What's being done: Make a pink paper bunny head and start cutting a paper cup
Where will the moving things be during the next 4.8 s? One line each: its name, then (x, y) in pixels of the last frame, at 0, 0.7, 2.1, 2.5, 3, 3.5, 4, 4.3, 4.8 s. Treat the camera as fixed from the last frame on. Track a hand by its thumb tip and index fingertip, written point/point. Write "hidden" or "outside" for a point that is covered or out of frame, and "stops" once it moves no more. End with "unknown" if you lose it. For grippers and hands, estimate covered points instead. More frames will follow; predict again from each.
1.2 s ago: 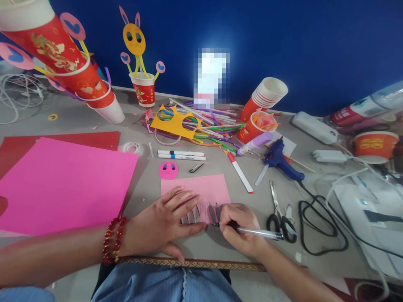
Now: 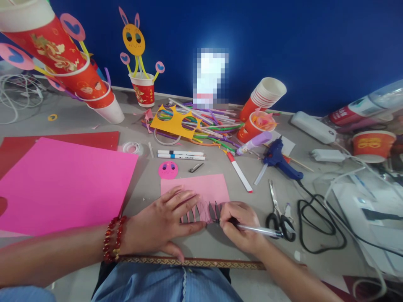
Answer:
right hand: (226, 220)/(229, 230) (226, 218)/(228, 228) (226, 214)/(224, 223) (226, 215)/(225, 224) (226, 216)/(226, 226) (226, 216)/(225, 225) (226, 216)/(225, 225) stops

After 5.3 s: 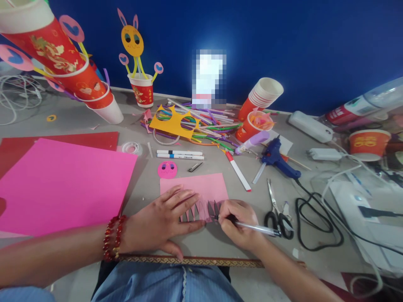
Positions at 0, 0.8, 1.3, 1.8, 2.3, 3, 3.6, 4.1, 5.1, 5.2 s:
black pen with clear barrel: (247, 226) (246, 225) (246, 224) (255, 219) (256, 215) (238, 182) (243, 183) (243, 204) (189, 150) (189, 150)
black pen cap: (195, 167) (195, 167) (195, 167) (195, 167) (195, 167) (193, 167) (202, 169) (215, 192) (188, 146) (188, 146)
left hand: (184, 259)/(205, 222) (183, 259)/(205, 222) (184, 259)/(206, 222) (182, 257)/(204, 224) (180, 259)/(202, 225) (191, 173)/(187, 168) (198, 174)/(199, 175) (210, 205)/(206, 209) (162, 130)/(165, 131) (149, 122)/(152, 125)
right hand: (224, 217)/(226, 226) (224, 218)/(227, 227) (225, 218)/(226, 226) (228, 206)/(228, 210) (235, 198)/(230, 195) (221, 177)/(223, 182) (228, 179)/(228, 183) (255, 187)/(236, 210) (246, 176)/(247, 179) (244, 175)/(246, 179)

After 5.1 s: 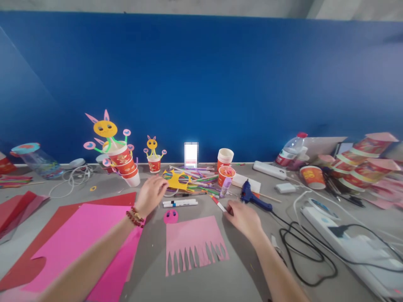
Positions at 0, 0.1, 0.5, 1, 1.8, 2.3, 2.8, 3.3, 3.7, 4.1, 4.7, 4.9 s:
white marker with blue tip: (184, 204) (184, 204) (185, 203) (206, 209) (230, 250) (223, 252) stops
left hand: (168, 184)/(169, 185) (161, 180)/(162, 182) (174, 204)/(172, 204) (185, 212)/(185, 212) (194, 268)/(189, 262) (190, 273)/(199, 262) stops
right hand: (229, 212)/(230, 214) (227, 211)/(229, 214) (220, 207)/(224, 213) (204, 217)/(203, 208) (212, 251)/(213, 254) (210, 251)/(210, 256) (211, 249)/(210, 255) (210, 248)/(209, 255) (210, 248)/(209, 254) (210, 248)/(209, 255) (211, 252)/(211, 259) (211, 253)/(212, 260)

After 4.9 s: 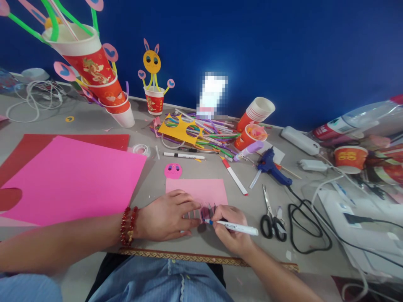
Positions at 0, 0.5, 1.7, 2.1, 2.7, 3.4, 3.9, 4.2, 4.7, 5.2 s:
white marker with blue tip: (232, 226) (234, 225) (231, 224) (232, 225) (232, 227) (232, 225) (232, 225) (238, 219) (240, 226) (237, 224)
right hand: (218, 222)/(218, 229) (219, 220)/(218, 228) (218, 218)/(217, 225) (219, 220)/(218, 227) (219, 223)/(220, 232) (219, 219)/(217, 226) (218, 221)/(218, 228) (221, 211)/(218, 213) (222, 217)/(222, 223) (220, 216)/(218, 221)

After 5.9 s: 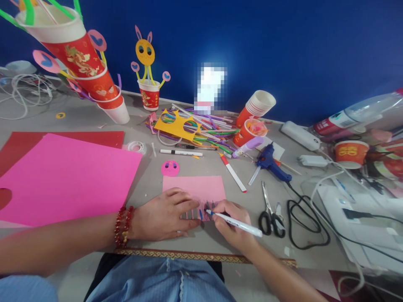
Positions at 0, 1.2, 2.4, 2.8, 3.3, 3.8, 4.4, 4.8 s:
right hand: (218, 214)/(216, 219) (219, 220)/(220, 228) (218, 214)/(217, 220) (218, 217)/(218, 224) (219, 216)/(218, 224) (219, 217)/(218, 225) (219, 219)/(219, 227) (220, 220)/(220, 228)

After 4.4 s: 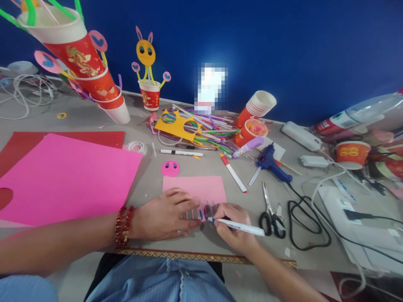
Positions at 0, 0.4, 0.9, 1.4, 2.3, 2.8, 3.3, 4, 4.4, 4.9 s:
right hand: (219, 219)/(219, 227) (220, 220)/(220, 229) (219, 213)/(217, 220) (218, 214)/(216, 219) (220, 217)/(219, 224) (220, 219)/(220, 227) (219, 215)/(218, 223) (220, 217)/(219, 225) stops

